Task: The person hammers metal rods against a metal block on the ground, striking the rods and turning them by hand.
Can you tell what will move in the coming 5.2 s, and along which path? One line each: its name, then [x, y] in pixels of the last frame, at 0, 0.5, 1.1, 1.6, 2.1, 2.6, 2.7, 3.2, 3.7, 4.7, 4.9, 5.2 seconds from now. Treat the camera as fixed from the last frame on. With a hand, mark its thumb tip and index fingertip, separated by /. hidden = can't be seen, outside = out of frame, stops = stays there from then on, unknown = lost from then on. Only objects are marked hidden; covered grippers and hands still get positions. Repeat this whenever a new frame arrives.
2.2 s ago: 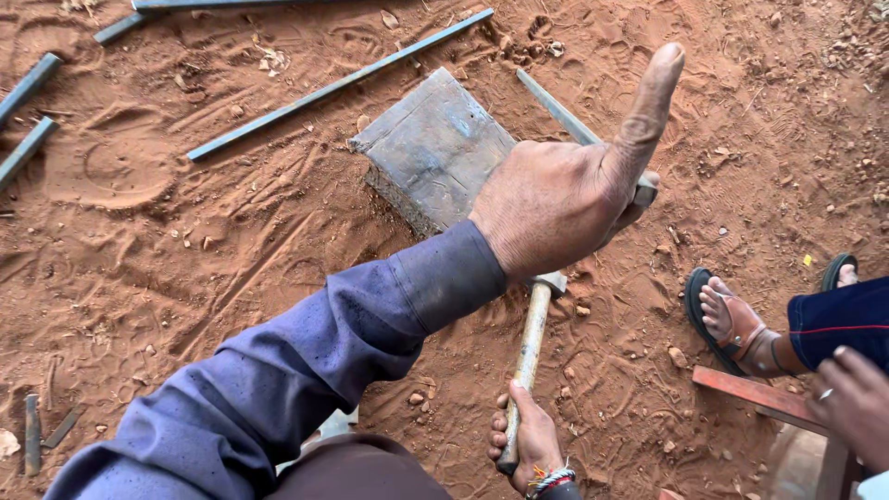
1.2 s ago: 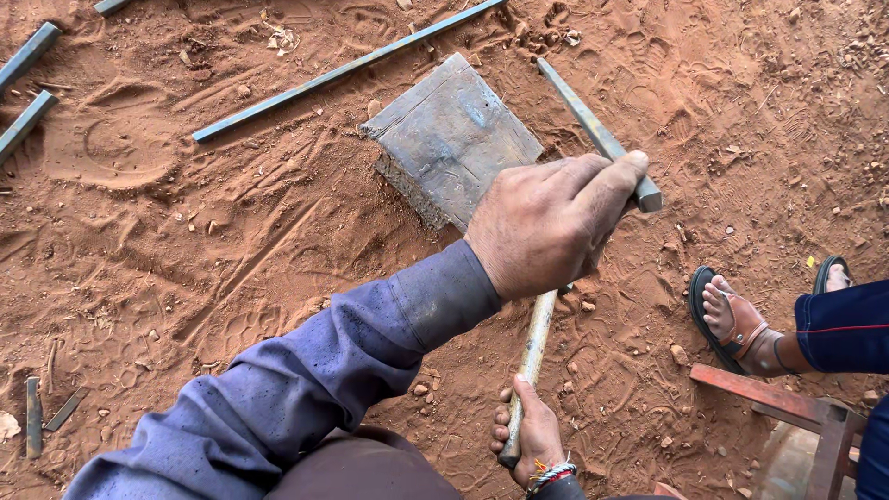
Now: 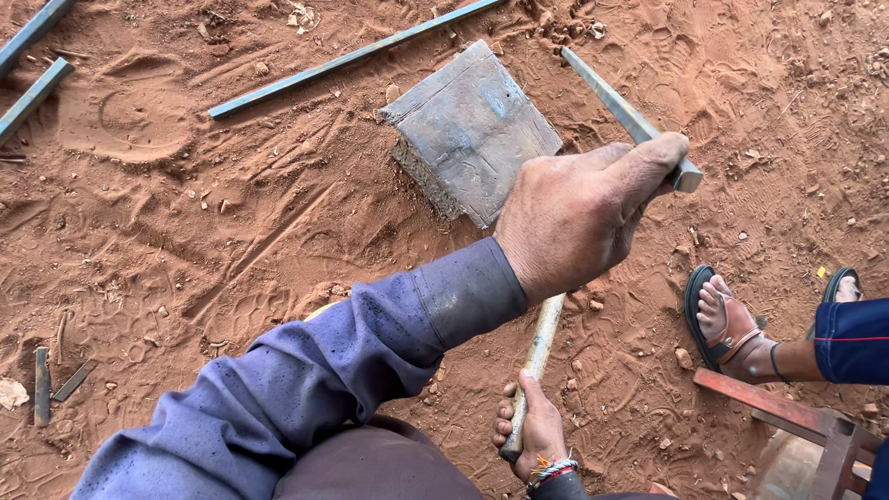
wooden-handled hammer: [542, 344] [542, 346] [543, 346] [544, 346] [548, 345] [555, 340] [561, 330] [575, 161] [561, 129] [563, 353] [558, 354] [554, 355]
square metal rod: [625, 114] [623, 108] [612, 110] [612, 111] [604, 116] [482, 151] [466, 163] [419, 211] [387, 220] [615, 143] [623, 125] [628, 128]
left hand: [644, 190]/[683, 138] [645, 194]/[682, 125] [627, 201]/[695, 146] [635, 180]/[666, 140] [609, 208]/[628, 166] [366, 267]/[377, 264] [345, 283]/[357, 293] [310, 333]/[306, 368] [261, 371]/[252, 404] [637, 185]/[655, 230] [659, 155]/[692, 211] [674, 156]/[703, 211]
right hand: [528, 373]/[510, 393] [529, 374]/[512, 394] [533, 373]/[513, 394] [533, 374]/[513, 395] [530, 380]/[513, 400] [516, 385]/[521, 393] [516, 389]/[523, 392] [544, 267]/[539, 277] [540, 248]/[532, 259] [546, 389]/[535, 400] [546, 385]/[534, 396] [540, 387]/[526, 397]

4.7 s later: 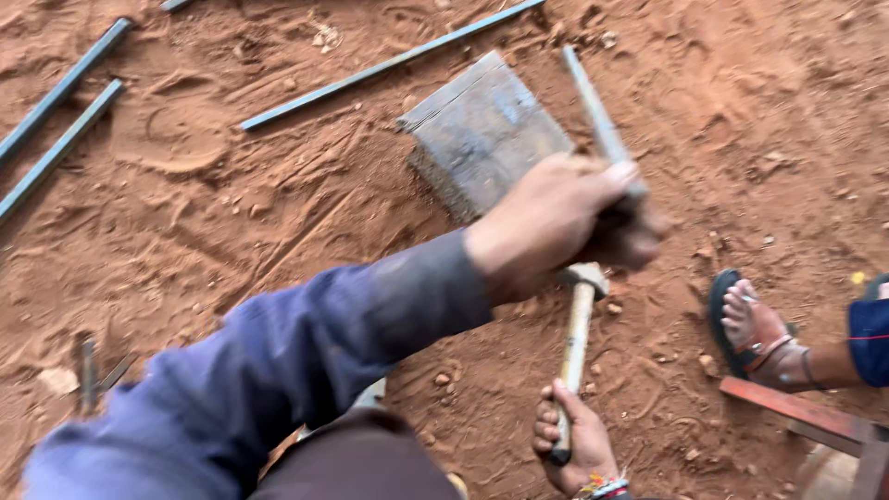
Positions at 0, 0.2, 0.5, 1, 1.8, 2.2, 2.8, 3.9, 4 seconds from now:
wooden-handled hammer: [575, 347] [570, 349] [566, 349] [578, 351] [655, 145] [575, 207] [569, 343] [569, 353] [569, 353]
square metal rod: [601, 125] [610, 109] [614, 111] [517, 151] [451, 185] [418, 229] [588, 141] [648, 119] [647, 118]
left hand: [625, 164]/[644, 206] [645, 135]/[680, 187] [658, 135]/[691, 186] [446, 236]/[448, 251] [356, 312]/[347, 341] [320, 349]/[307, 383] [574, 198]/[566, 236] [685, 137]/[693, 183] [686, 136]/[694, 183]
right hand: [559, 383]/[548, 394] [558, 379]/[547, 390] [552, 381]/[539, 391] [548, 379]/[554, 381] [629, 214]/[604, 224] [560, 256]/[551, 275] [556, 357]/[537, 372] stops

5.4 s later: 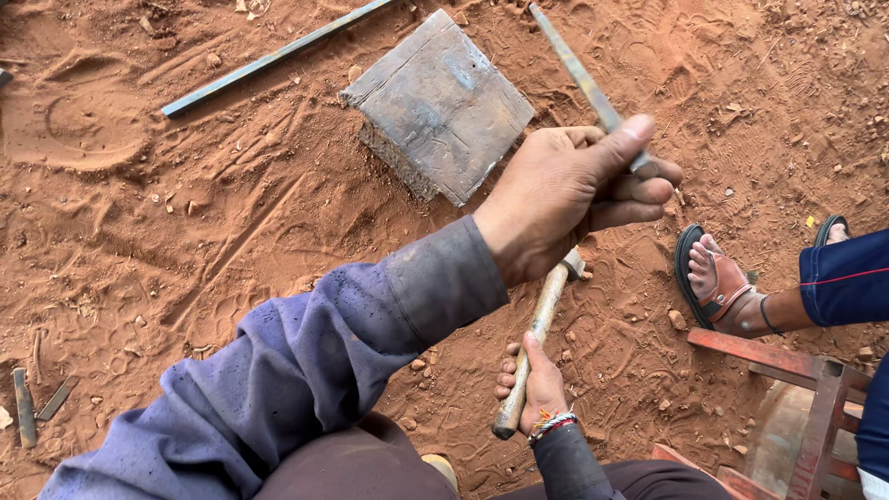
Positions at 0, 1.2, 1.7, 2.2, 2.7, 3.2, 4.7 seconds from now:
wooden-handled hammer: [540, 328] [539, 326] [546, 321] [622, 245] [542, 86] [525, 202] [496, 345]
square metal rod: [589, 87] [586, 63] [531, 94] [432, 145] [388, 205] [373, 217] [593, 50]
left hand: [642, 109]/[660, 163] [627, 90]/[660, 117] [533, 158]/[541, 176] [338, 265]/[349, 292] [292, 336]/[294, 368] [273, 350]/[274, 379] [634, 89]/[667, 113]
right hand: [533, 333]/[514, 350] [534, 336]/[515, 351] [525, 338]/[517, 349] [555, 316]/[561, 311] [515, 185]/[525, 200] [506, 259]/[503, 276] [482, 351]/[467, 366]

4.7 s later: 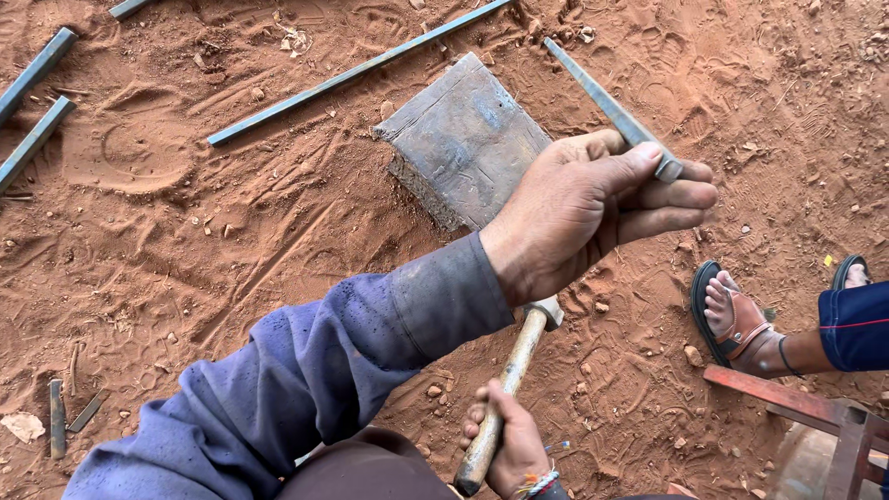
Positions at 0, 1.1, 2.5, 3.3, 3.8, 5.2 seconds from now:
wooden-handled hammer: [513, 375] [604, 129] [542, 354] [537, 361] [556, 350] [649, 322]
square metal rod: [608, 106] [400, 268] [583, 117] [548, 134] [269, 263] outside
square metal rod: [361, 68] [361, 68] [361, 68] [361, 68] [361, 68] [445, 42]
left hand: [646, 141]/[677, 163] [281, 412]/[273, 445] [645, 142]/[666, 166] [583, 143]/[590, 189] [227, 413]/[214, 406] [368, 94]/[350, 84]
right hand: [499, 380]/[483, 395] [551, 216]/[568, 210] [519, 362]/[517, 375] [516, 367]/[514, 380] [526, 370]/[524, 385] [670, 367]/[670, 361]

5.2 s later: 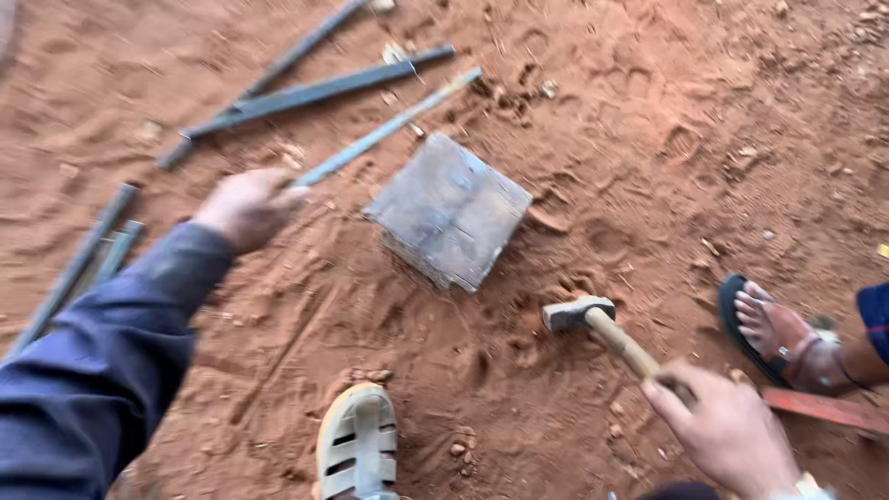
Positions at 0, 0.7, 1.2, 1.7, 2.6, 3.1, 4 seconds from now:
wooden-handled hammer: [625, 347] [558, 287] [542, 299] [590, 300] [602, 297] [642, 334] [593, 384]
square metal rod: [372, 137] [420, 197] [424, 211] [469, 220] [547, 146] [509, 118] [461, 128]
left hand: [303, 198]/[294, 192] [380, 293]/[368, 306] [431, 279]/[436, 282] [458, 310]/[475, 312] [556, 199]/[579, 215] [537, 165]/[566, 188] [510, 179]/[530, 203]
right hand: [652, 393]/[658, 387] [558, 256]/[587, 268] [577, 271]/[590, 264] [601, 312]/[620, 316] [622, 253]/[621, 279] [655, 325]/[635, 326] [605, 380]/[582, 378]

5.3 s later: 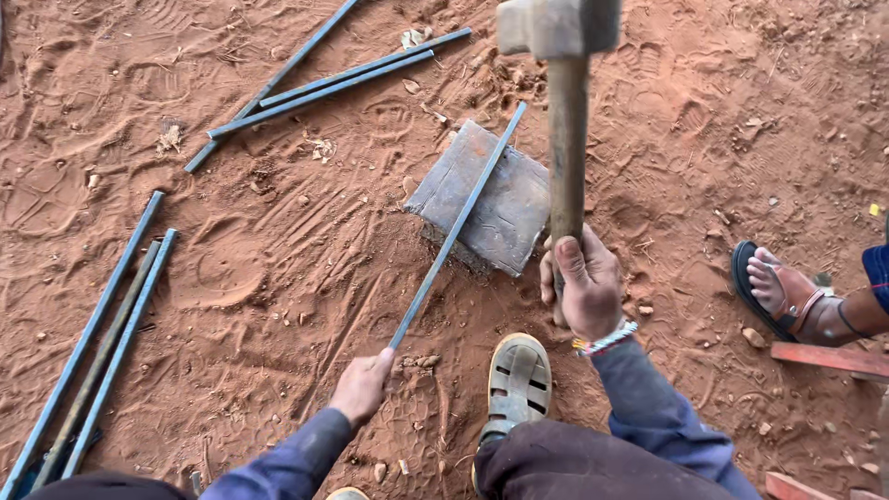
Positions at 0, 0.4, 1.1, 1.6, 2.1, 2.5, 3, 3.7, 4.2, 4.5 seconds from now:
wooden-handled hammer: [567, 153] [563, 147] [524, 193] [594, 296] [589, 323] [587, 327] [602, 303] [547, 218] [546, 190] [560, 175]
square metal rod: [457, 226] [435, 249] [417, 281] [500, 191] [613, 152] [615, 151] [499, 187] [448, 252] [431, 258] [420, 277]
left hand: [390, 349]/[381, 385] [361, 375]/[351, 409] [351, 405]/[338, 438] [467, 292]/[459, 304] [628, 181]/[654, 196] [630, 174]/[662, 186] [445, 283]/[449, 298] [383, 344]/[374, 380] [352, 382]/[343, 418] [338, 406]/[328, 444]
right hand: [567, 247]/[549, 251] [573, 236]/[556, 251] [546, 245]/[533, 269] [574, 319]/[569, 336] [575, 333]/[571, 347] [573, 338]/[567, 351] [576, 344]/[583, 354] [563, 270]/[549, 295] [565, 250]/[552, 274] [567, 257]/[552, 270]

